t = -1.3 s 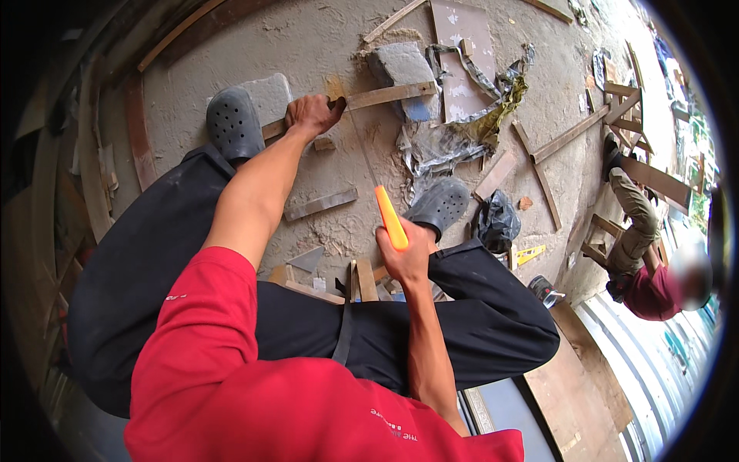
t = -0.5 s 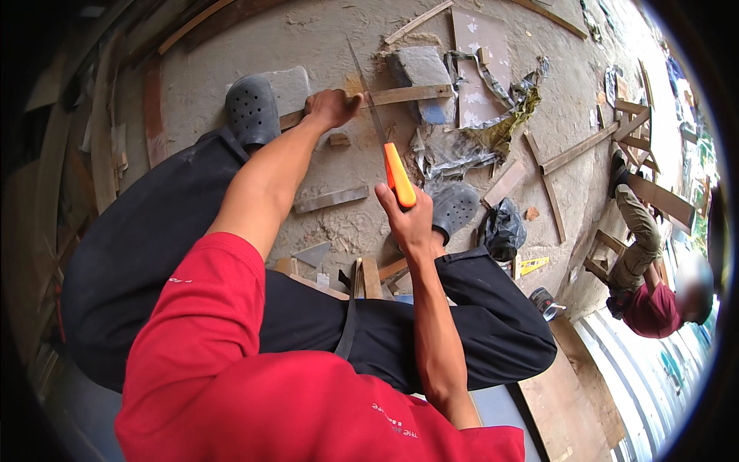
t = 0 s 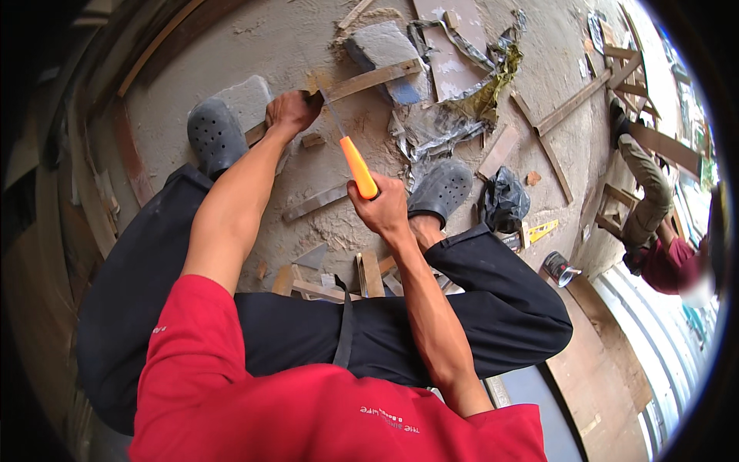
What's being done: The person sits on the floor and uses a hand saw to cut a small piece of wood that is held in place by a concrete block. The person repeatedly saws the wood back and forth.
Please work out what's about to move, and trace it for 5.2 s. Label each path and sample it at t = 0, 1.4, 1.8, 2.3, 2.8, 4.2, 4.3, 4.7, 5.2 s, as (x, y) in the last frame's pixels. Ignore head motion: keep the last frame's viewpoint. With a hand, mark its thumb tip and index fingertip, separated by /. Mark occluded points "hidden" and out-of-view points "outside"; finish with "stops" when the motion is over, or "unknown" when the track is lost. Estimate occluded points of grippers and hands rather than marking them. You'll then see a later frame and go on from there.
hand saw with orange-yellow handle: (344, 137) (381, 113) (391, 138) (379, 119) (377, 130) (305, 142) (304, 144) (316, 173) (321, 169)
left hand: (322, 95)/(308, 102) (345, 92)/(335, 96) (346, 88)/(335, 93) (346, 89)/(332, 95) (344, 91)/(326, 96) (288, 97)/(272, 112) (286, 97)/(271, 112) (286, 102)/(272, 117) (290, 96)/(273, 111)
right hand: (349, 184)/(358, 184) (388, 173)/(395, 169) (397, 189)/(403, 185) (385, 178)/(392, 173) (386, 188)/(393, 187) (316, 196)/(328, 202) (316, 200)/(328, 206) (329, 224)/(338, 233) (325, 212)/(335, 215)

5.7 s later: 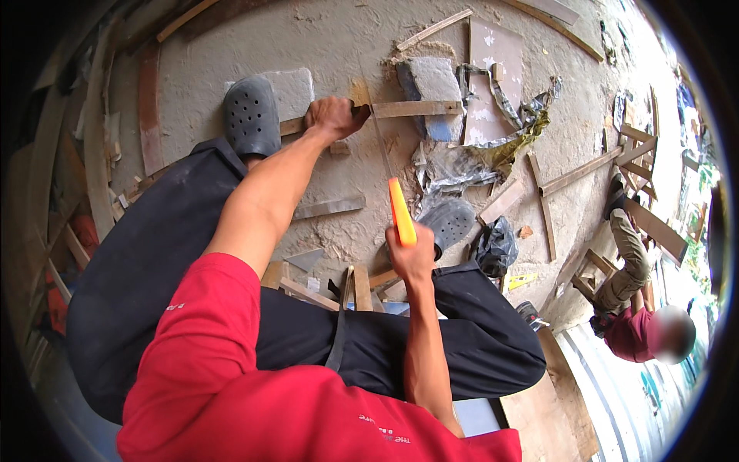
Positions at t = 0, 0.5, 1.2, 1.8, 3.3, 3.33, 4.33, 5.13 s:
hand saw with orange-yellow handle: (391, 177) (379, 150) (377, 206) (373, 200) (368, 149) (371, 175) (383, 236) (388, 214)
left hand: (369, 108)/(344, 116) (347, 98)/(333, 110) (345, 105)/(332, 118) (344, 101)/(329, 111) (342, 92)/(329, 104) (341, 93)/(328, 105) (325, 139)/(324, 131) (326, 125)/(327, 119)
right hand: (388, 228)/(395, 233) (376, 212)/(382, 224) (371, 242)/(377, 250) (364, 238)/(370, 245) (363, 212)/(372, 220) (365, 225)/(373, 231) (375, 293)/(386, 301) (384, 272)/(391, 278)

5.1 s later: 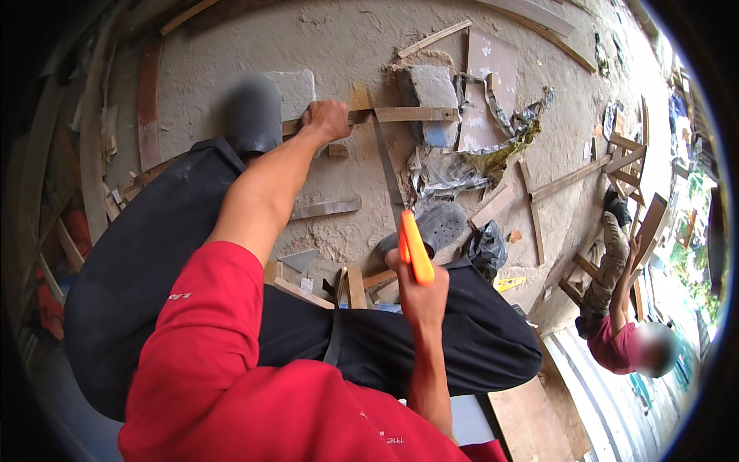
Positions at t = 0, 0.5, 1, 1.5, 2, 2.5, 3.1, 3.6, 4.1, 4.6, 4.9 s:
hand saw with orange-yellow handle: (403, 208) (383, 175) (391, 192) (391, 210) (389, 173) (392, 234) (383, 175) (384, 224) (389, 161) (430, 223) (420, 206)
left hand: (338, 124)/(339, 119) (337, 116)/(334, 111) (337, 128)/(335, 122) (340, 125)/(336, 119) (338, 127)/(335, 120) (337, 135)/(335, 128) (341, 127)/(336, 120) (335, 129)/(331, 123) (344, 124)/(340, 118) (364, 121)/(354, 114) (364, 123)/(354, 115)
right hand: (400, 261)/(404, 267) (382, 224)/(387, 235) (390, 244)/(394, 250) (386, 254)/(392, 260) (384, 221)/(388, 228) (383, 279)/(384, 276) (376, 220)/(380, 226) (377, 246)/(382, 251) (383, 209)/(388, 219) (422, 270)/(426, 273) (412, 256)/(419, 256)

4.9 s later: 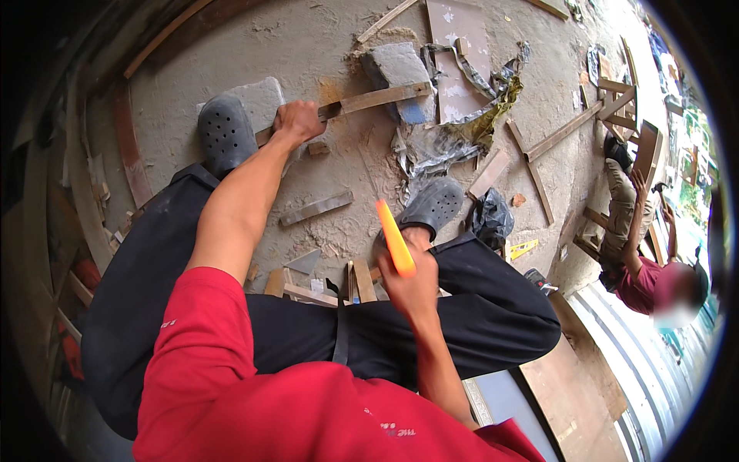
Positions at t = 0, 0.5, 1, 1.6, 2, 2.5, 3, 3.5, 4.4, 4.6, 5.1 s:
hand saw with orange-yellow handle: (379, 199) (363, 184) (351, 160) (360, 179) (368, 183) (423, 235) (375, 163) (373, 227) (341, 197) (346, 193) (346, 204)
left hand: (320, 122)/(311, 115) (316, 127)/(306, 121) (301, 119)/(294, 114) (312, 130)/(304, 123) (324, 132)/(314, 126) (347, 130)/(334, 123) (333, 121)/(322, 115) (305, 129)/(295, 122) (291, 140)/(287, 133) (293, 138)/(288, 130) (294, 128)/(287, 122)
right hand: (378, 253)/(387, 251) (363, 233)/(372, 241) (358, 221)/(369, 226) (360, 225)/(366, 232) (371, 232)/(380, 235) (422, 281)/(424, 272) (371, 212)/(379, 217) (376, 272)/(379, 274) (345, 252)/(350, 258) (352, 247)/(355, 255) (348, 252)/(359, 256)

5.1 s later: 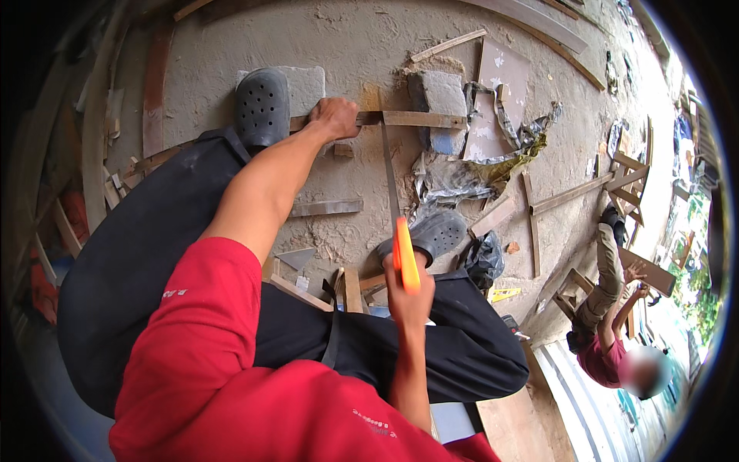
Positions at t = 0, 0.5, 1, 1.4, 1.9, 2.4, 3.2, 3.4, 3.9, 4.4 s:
hand saw with orange-yellow handle: (398, 214) (400, 200) (412, 204) (418, 230) (421, 178) (472, 239) (500, 370) (487, 360) (440, 307) (419, 276)
left hand: (352, 125)/(345, 117) (353, 129)/(349, 121) (361, 133)/(355, 125) (362, 127)/(354, 119) (376, 132)/(369, 122) (405, 165)/(401, 156) (424, 169)/(411, 156) (422, 189)/(411, 166) (396, 174)/(378, 152) (376, 181)/(359, 156)
right hand: (391, 258)/(397, 264) (392, 248)/(397, 259) (404, 255)/(408, 258) (407, 262)/(413, 266) (407, 227)/(411, 235) (453, 282)/(451, 281) (476, 399)/(469, 400) (466, 391)/(458, 400) (422, 354)/(420, 357) (407, 322)/(406, 329)

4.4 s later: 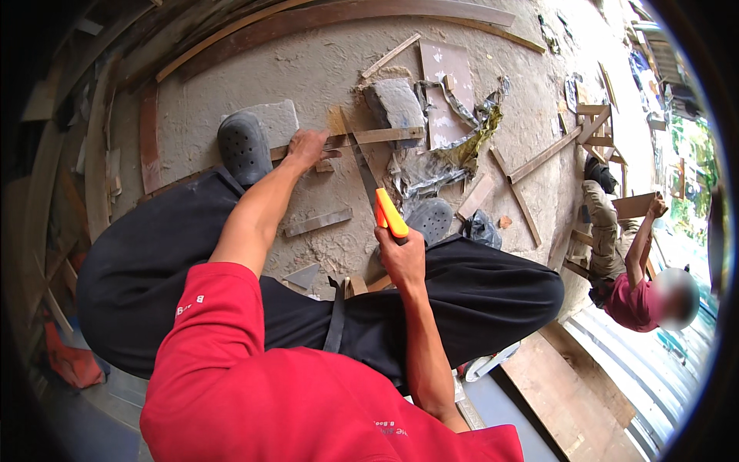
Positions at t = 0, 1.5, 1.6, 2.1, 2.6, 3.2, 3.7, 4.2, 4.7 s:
hand saw with orange-yellow handle: (376, 188) (361, 172) (367, 182) (349, 136) (354, 148) (353, 138) (354, 143) (367, 167) (353, 145)
left hand: (339, 155)/(323, 142) (317, 133)/(315, 128) (316, 132)/(316, 128) (315, 122)/(314, 120) (320, 131)/(319, 128) (319, 127)/(319, 124) (316, 124)/(314, 121) (322, 132)/(320, 129) (320, 132)/(319, 128)
right hand: (379, 228)/(384, 242) (361, 207)/(372, 222) (366, 216)/(375, 229) (353, 170)/(359, 186) (356, 184)/(362, 195) (358, 170)/(363, 181) (358, 181)/(363, 191) (371, 203)/(375, 213) (357, 177)/(361, 188)

